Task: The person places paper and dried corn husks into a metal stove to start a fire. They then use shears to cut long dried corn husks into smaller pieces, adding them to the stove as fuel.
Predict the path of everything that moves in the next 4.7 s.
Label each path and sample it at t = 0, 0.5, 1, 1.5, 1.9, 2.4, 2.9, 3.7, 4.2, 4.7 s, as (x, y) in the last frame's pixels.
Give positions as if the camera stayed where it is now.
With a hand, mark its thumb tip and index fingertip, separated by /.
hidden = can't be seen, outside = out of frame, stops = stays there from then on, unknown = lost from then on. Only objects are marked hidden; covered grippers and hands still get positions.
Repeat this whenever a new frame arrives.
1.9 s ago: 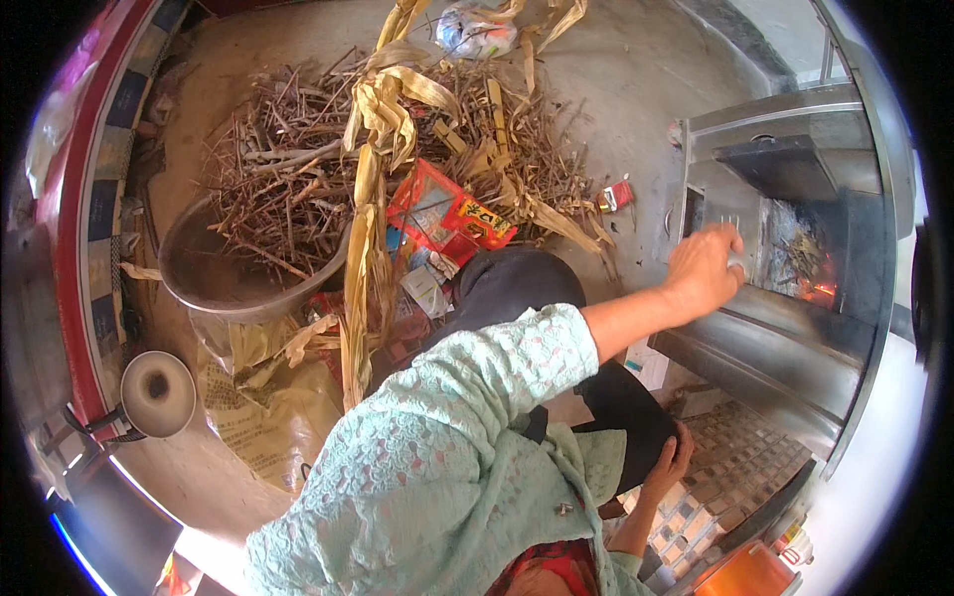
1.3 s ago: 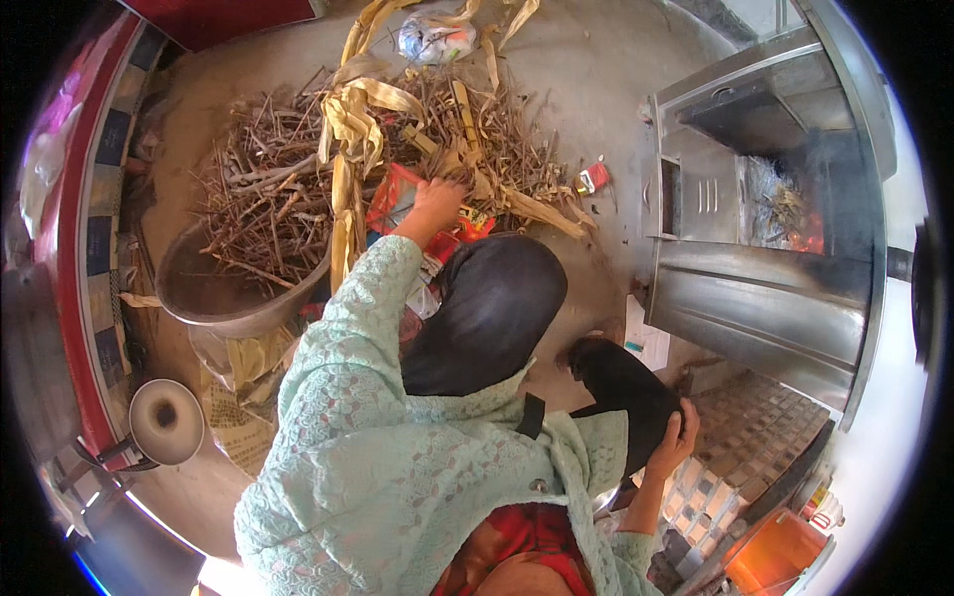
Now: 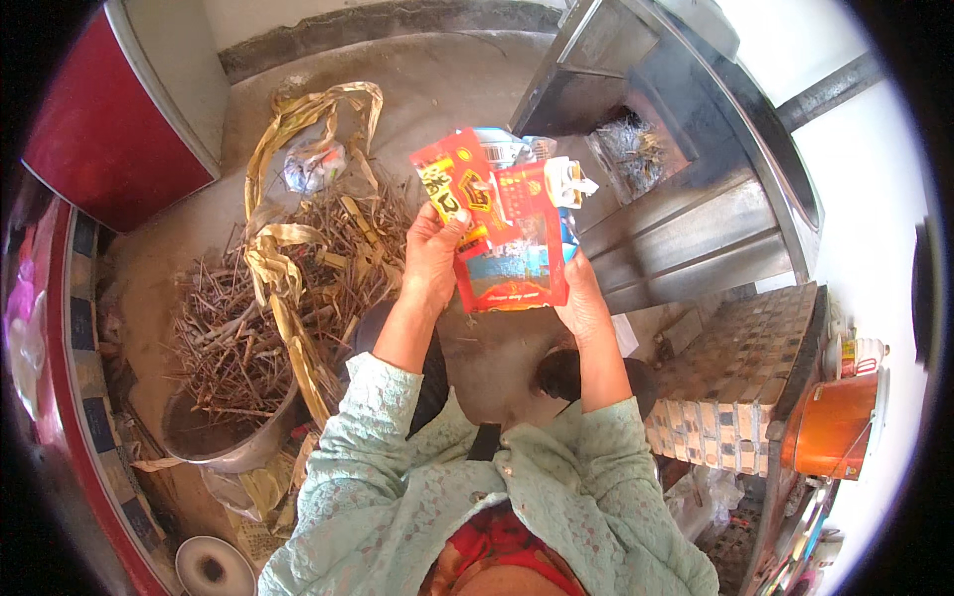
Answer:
bunch of red and blue paper wrappers: (504, 216) (507, 222) (574, 204) (634, 154) (653, 149) (638, 137) (632, 129) (653, 152) stops
left hand: (466, 212)/(462, 195) (496, 240)/(494, 225) (521, 259)/(499, 232) (532, 307)/(528, 279) (543, 333)/(541, 304) (542, 337)/(540, 308) (542, 334)/(535, 305) (418, 259)/(398, 242) (371, 334)/(353, 302) (366, 327)/(345, 289)
right hand: (568, 259)/(551, 228) (527, 252)/(530, 238) (576, 227)/(581, 217) (639, 166)/(640, 159) (676, 154)/(673, 164) (622, 173)/(645, 162) (641, 147)/(641, 147) (635, 389)/(655, 362) (633, 395)/(657, 373) (627, 399)/(649, 376)

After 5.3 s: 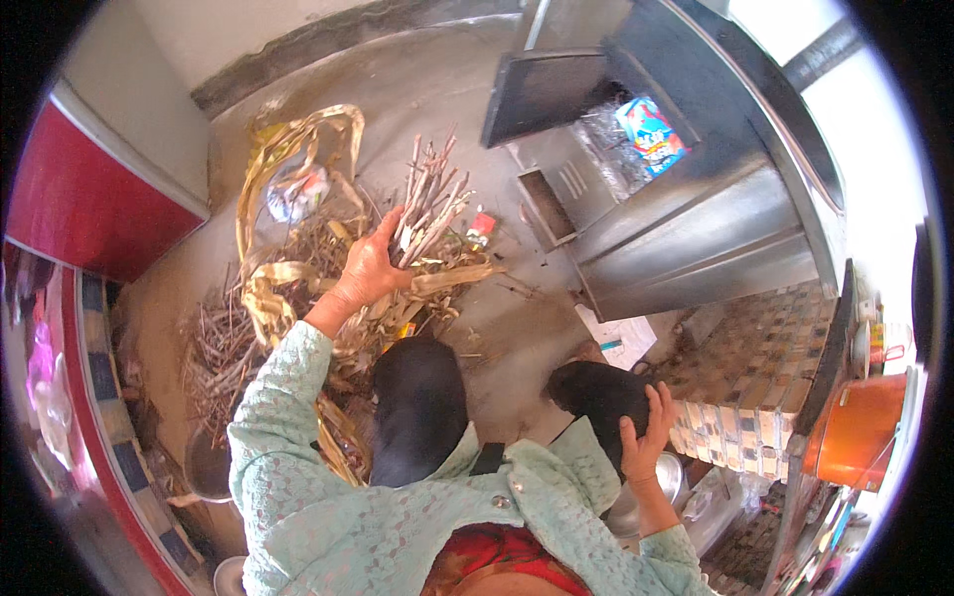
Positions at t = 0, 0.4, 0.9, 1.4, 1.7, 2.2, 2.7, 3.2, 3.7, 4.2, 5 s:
bunch of dry twigs and husks: (425, 209) (577, 187) (612, 143) (613, 165) (630, 170) (664, 154) (655, 134) (653, 122) (647, 130) stops
left hand: (407, 272)/(399, 208) (538, 233)/(549, 169) (604, 177)/(591, 124) (634, 129)/(610, 104) (657, 117)/(639, 103) (674, 151)/(669, 131) (649, 172)/(660, 149) (658, 157)/(664, 145) (400, 259)/(404, 254) (415, 269)/(429, 243) (416, 296)/(422, 266)
right hand: (626, 419)/(652, 390) (629, 429)/(657, 401) (636, 431)/(659, 407) (643, 438)/(670, 410) (643, 445)/(670, 417) (640, 444)/(670, 413) (641, 438)/(669, 414) (640, 438)/(670, 412) (646, 437)/(671, 409) (647, 434)/(672, 408) (635, 430)/(665, 408)

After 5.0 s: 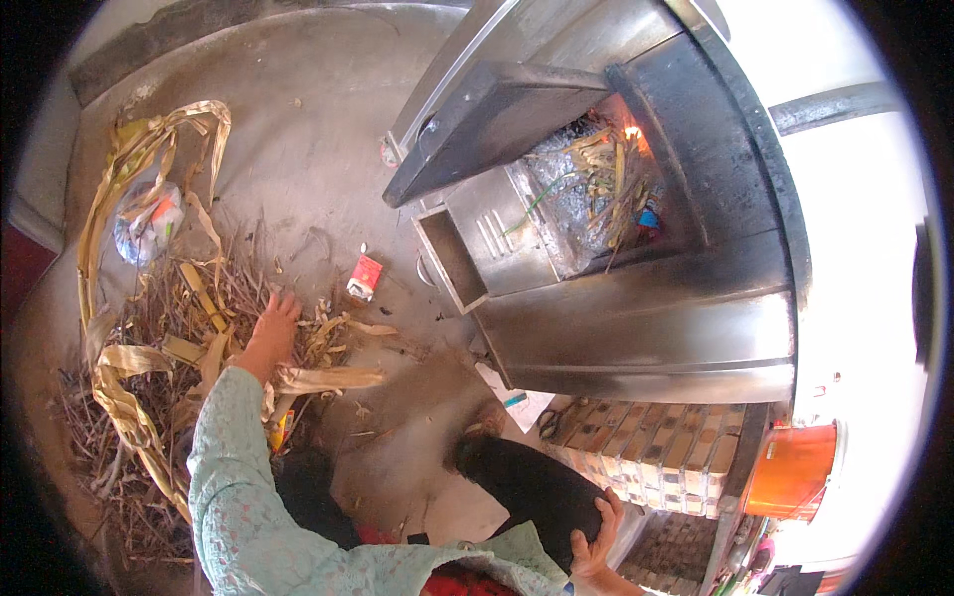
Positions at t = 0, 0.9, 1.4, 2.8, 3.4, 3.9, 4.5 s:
bunch of dry twigs and husks: hidden (254, 308) (284, 300) (567, 194) (585, 214) (593, 207) (592, 207)
left hand: (287, 359)/(292, 319) (264, 354)/(267, 344) (270, 346)/(247, 332) (600, 151)/(595, 152) (598, 191)/(574, 164) (577, 249)/(556, 196) (576, 217)/(578, 191)

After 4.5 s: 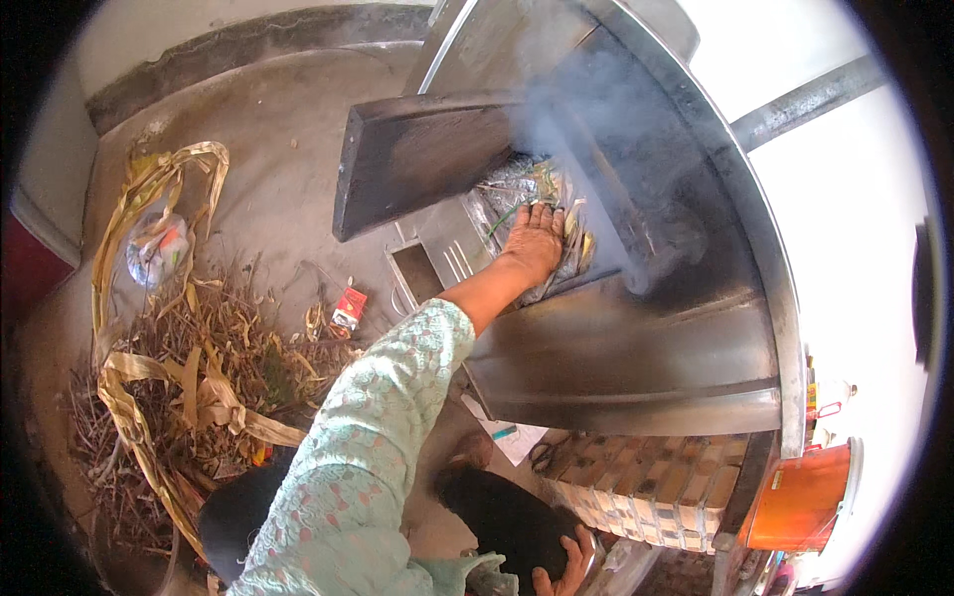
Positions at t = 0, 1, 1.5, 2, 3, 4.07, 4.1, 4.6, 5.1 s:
metal stove firebox door: (422, 159) (422, 159) (422, 159) (422, 159) (434, 170) (540, 208) stops
left hand: (549, 242)/(552, 216) (317, 129)/(307, 123) (447, 257)/(443, 245) (496, 216)/(492, 205) (376, 117)/(391, 118) (413, 493)/(410, 458) (407, 497)/(406, 461) (388, 482)/(391, 448) (392, 488)/(397, 451)
right hand: (536, 567)/(568, 535) (528, 561)/(556, 531) (527, 566)/(555, 537) (534, 571)/(565, 539) (525, 572)/(553, 542) (508, 566)/(536, 539) (508, 566)/(536, 538) (420, 507)/(437, 464) (400, 510)/(414, 457)

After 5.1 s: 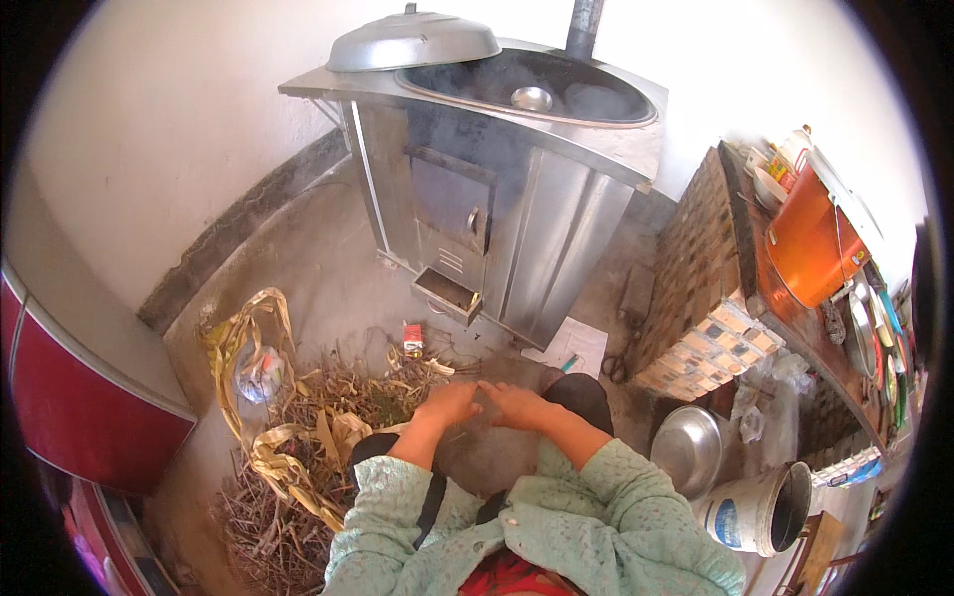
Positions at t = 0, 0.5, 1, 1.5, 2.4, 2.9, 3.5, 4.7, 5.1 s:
left hand: (480, 411)/(473, 387) (484, 410)/(477, 401) (493, 407)/(487, 396) (501, 394)/(497, 374) (503, 396)/(498, 379) unknown
right hand: (493, 426)/(481, 381) (489, 417)/(478, 371) (494, 415)/(488, 364) (498, 404)/(491, 349) (474, 398)/(467, 364) (468, 390)/(465, 359) (462, 391)/(458, 360) (609, 431)/(612, 428) (600, 417)/(601, 407)

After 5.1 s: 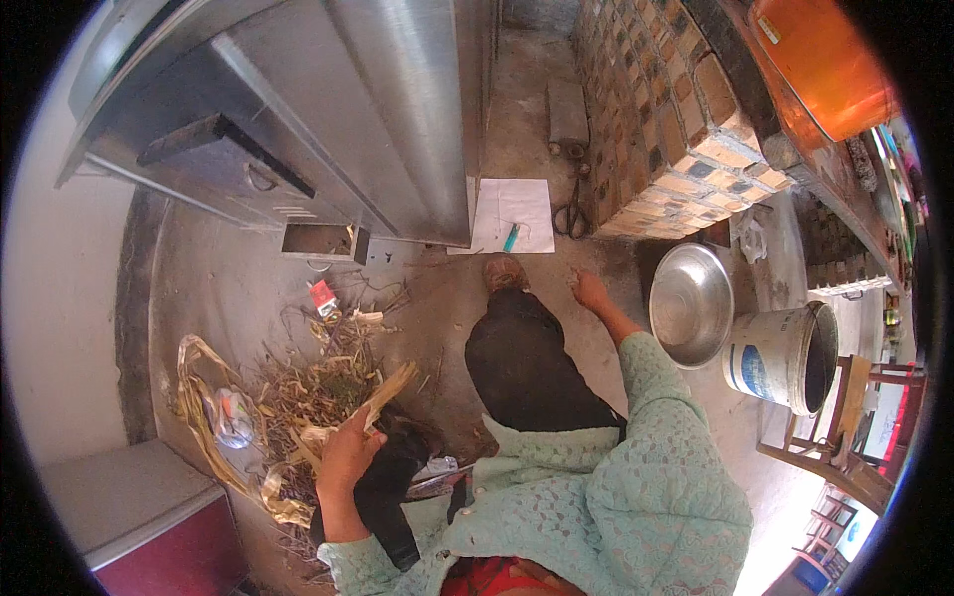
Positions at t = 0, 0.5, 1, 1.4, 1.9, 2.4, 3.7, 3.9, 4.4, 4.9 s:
black-handled shears: (571, 218) (571, 218) (571, 218) (569, 268) hidden hidden (420, 372) (417, 362) (415, 357) (411, 395)
long dried corn stalk with husks: (276, 492) (276, 492) (276, 492) (276, 492) (276, 492) (276, 492) (278, 521) (289, 554) (378, 561) (392, 542)
left hand: (382, 439)/(365, 407) (388, 442)/(373, 412) (386, 442)/(369, 416) (396, 436)/(378, 410) (393, 421)/(371, 388) (291, 508)/(274, 506) (419, 580)/(408, 587) outside outside (422, 593)/outside
right hand: (576, 285)/(573, 270) (578, 264)/(576, 241) (568, 264)/(567, 232) (567, 293)/(573, 286) (563, 303)/(576, 290) (572, 299)/(574, 288) (388, 373)/(376, 353) (387, 367)/(375, 348) (387, 362)/(375, 345) (383, 396)/(369, 380)

